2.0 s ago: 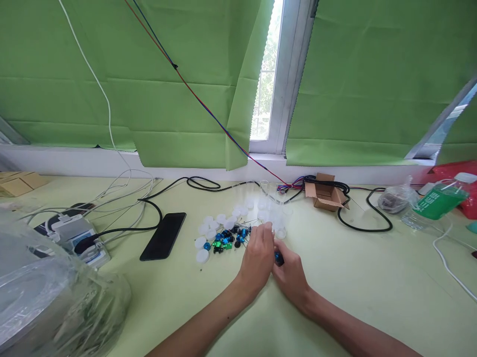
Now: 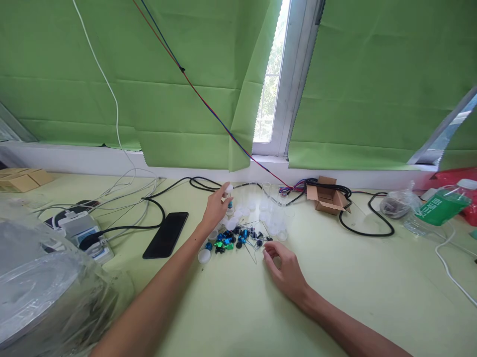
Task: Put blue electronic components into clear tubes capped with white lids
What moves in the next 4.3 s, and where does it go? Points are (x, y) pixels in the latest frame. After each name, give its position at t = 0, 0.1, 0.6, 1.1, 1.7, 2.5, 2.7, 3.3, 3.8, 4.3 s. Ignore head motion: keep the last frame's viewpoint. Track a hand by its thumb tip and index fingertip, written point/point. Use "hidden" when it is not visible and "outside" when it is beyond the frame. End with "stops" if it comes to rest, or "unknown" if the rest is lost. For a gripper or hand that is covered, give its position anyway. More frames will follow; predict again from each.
left hand: (232, 196)/(231, 183) (231, 196)/(231, 183) (232, 197)/(229, 181) (229, 202)/(220, 184) (228, 220)/(231, 216) (229, 204)/(225, 196) (230, 207)/(229, 200) (228, 211)/(223, 200) (231, 236)/(235, 233) (240, 248)/(247, 246)
right hand: (266, 252)/(263, 249) (266, 252)/(262, 249) (267, 253)/(262, 250) (267, 253)/(263, 249) (263, 256)/(258, 254) (264, 256)/(259, 253) (264, 256)/(259, 252) (247, 244)/(243, 245) stops

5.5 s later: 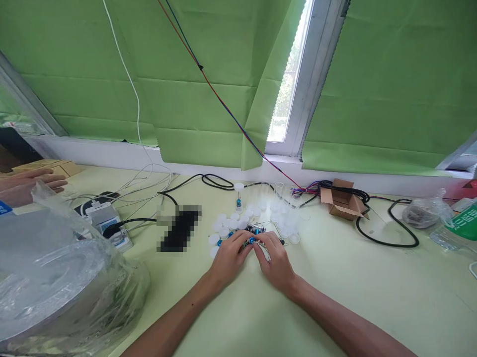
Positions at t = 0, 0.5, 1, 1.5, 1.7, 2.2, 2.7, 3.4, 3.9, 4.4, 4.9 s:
blue electronic component with wire leads: (252, 241) (238, 229) (242, 237) (243, 238) (243, 237) (241, 238) (241, 238) (240, 237) (241, 237) (244, 238) (243, 244)
left hand: (252, 243)/(257, 240) (243, 232)/(242, 223) (247, 237)/(248, 233) (248, 237)/(249, 233) (248, 237)/(249, 233) (247, 237)/(248, 232) (247, 236)/(248, 232) (246, 235)/(247, 231) (247, 236)/(248, 231) (249, 239)/(251, 235) (249, 242)/(255, 238)
right hand: (257, 245)/(251, 241) (261, 242)/(255, 235) (260, 246)/(251, 242) (260, 245)/(252, 244) (260, 245)/(250, 240) (259, 245)/(250, 246) (259, 247)/(251, 249) (254, 246)/(252, 249) (262, 239)/(257, 243) (273, 237)/(270, 243) (273, 237)/(268, 241)

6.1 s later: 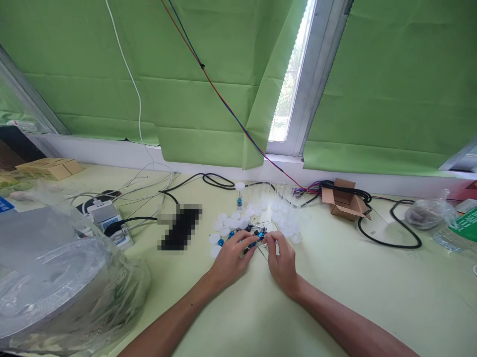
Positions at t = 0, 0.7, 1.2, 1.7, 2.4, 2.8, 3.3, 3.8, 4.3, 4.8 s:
blue electronic component with wire leads: (250, 247) (250, 249) (240, 227) (238, 229) (239, 230) (240, 230) (242, 231) (236, 227) (236, 228) (237, 231)
left hand: (255, 246)/(262, 240) (257, 248)/(264, 243) (245, 229)/(245, 224) (245, 228)/(244, 225) (246, 229)/(244, 226) (247, 229)/(246, 227) (250, 232)/(248, 229) (242, 225)/(242, 225) stops
right hand: (270, 238)/(266, 242) (271, 238)/(265, 240) (259, 244)/(254, 243) (250, 253)/(245, 259) (249, 254)/(243, 256) (248, 254)/(245, 258) (248, 254)/(246, 259) (246, 258)/(241, 254) (243, 263)/(238, 258) (245, 260)/(242, 262)

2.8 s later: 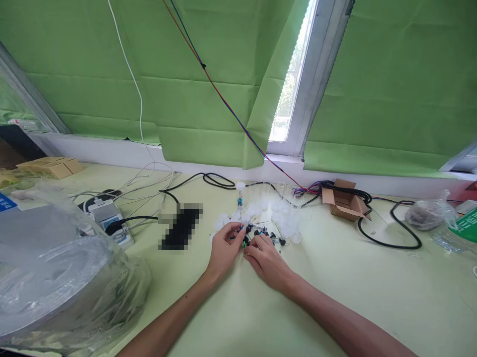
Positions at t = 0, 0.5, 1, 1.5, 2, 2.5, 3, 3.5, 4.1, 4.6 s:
blue electronic component with wire leads: (241, 230) (243, 231) (236, 226) (236, 228) (238, 230) (242, 232) (244, 231) (248, 231) (262, 248) (262, 247)
left hand: (247, 229)/(247, 226) (250, 231)/(248, 229) (242, 224)/(243, 224) (244, 225)/(243, 225) (245, 227)/(245, 227) (247, 229)/(247, 228) (249, 231)/(249, 229) (252, 232)/(251, 232) (264, 241)/(264, 242) (264, 239)/(264, 243)
right hand: (248, 254)/(245, 258) (249, 253)/(246, 258) (246, 258)/(242, 254) (244, 262)/(238, 257) (246, 259)/(243, 262) (243, 263)/(242, 266) (244, 259)/(244, 265) (262, 247)/(257, 249) (270, 241)/(269, 246) (269, 240)/(267, 246)

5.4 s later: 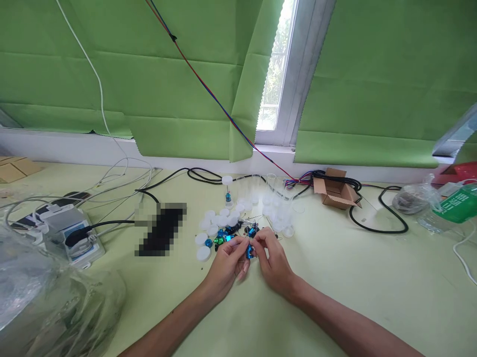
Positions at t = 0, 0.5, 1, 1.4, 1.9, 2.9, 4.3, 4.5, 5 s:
left hand: (252, 238)/(252, 246) (250, 240)/(247, 245) (250, 242)/(248, 248) (251, 241)/(250, 245) (247, 239)/(246, 241) stops
right hand: (257, 242)/(254, 249) (255, 243)/(252, 250) (255, 244)/(251, 250) (259, 241)/(253, 243) (254, 244)/(250, 244) (254, 247)/(247, 245) (253, 249)/(243, 243) stops

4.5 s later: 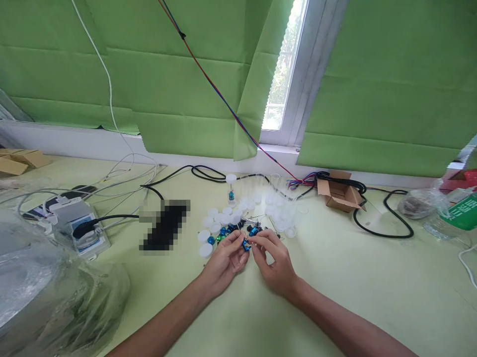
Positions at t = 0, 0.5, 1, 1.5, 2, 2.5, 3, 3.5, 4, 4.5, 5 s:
blue electronic component with wire leads: (246, 245) (247, 245) (246, 245) (246, 245) (245, 244) (240, 238) (239, 238) (240, 239) (241, 239) stops
left hand: (247, 234)/(245, 239) (248, 236)/(246, 240) (247, 235)/(246, 237) (248, 236)/(245, 237) (246, 234)/(246, 237) (240, 226)/(242, 232) (240, 226)/(241, 233) (240, 226)/(241, 234) (240, 226)/(243, 235) (242, 227)/(244, 236) (244, 229)/(245, 236)
right hand: (256, 248)/(246, 242) (255, 248)/(246, 242) (256, 249)/(247, 241) (255, 250)/(245, 242) (259, 246)/(251, 240) (257, 246)/(252, 242) (259, 242)/(254, 246) (259, 240)/(258, 245) (265, 241)/(260, 246) (264, 236)/(261, 241) (265, 243)/(260, 238)

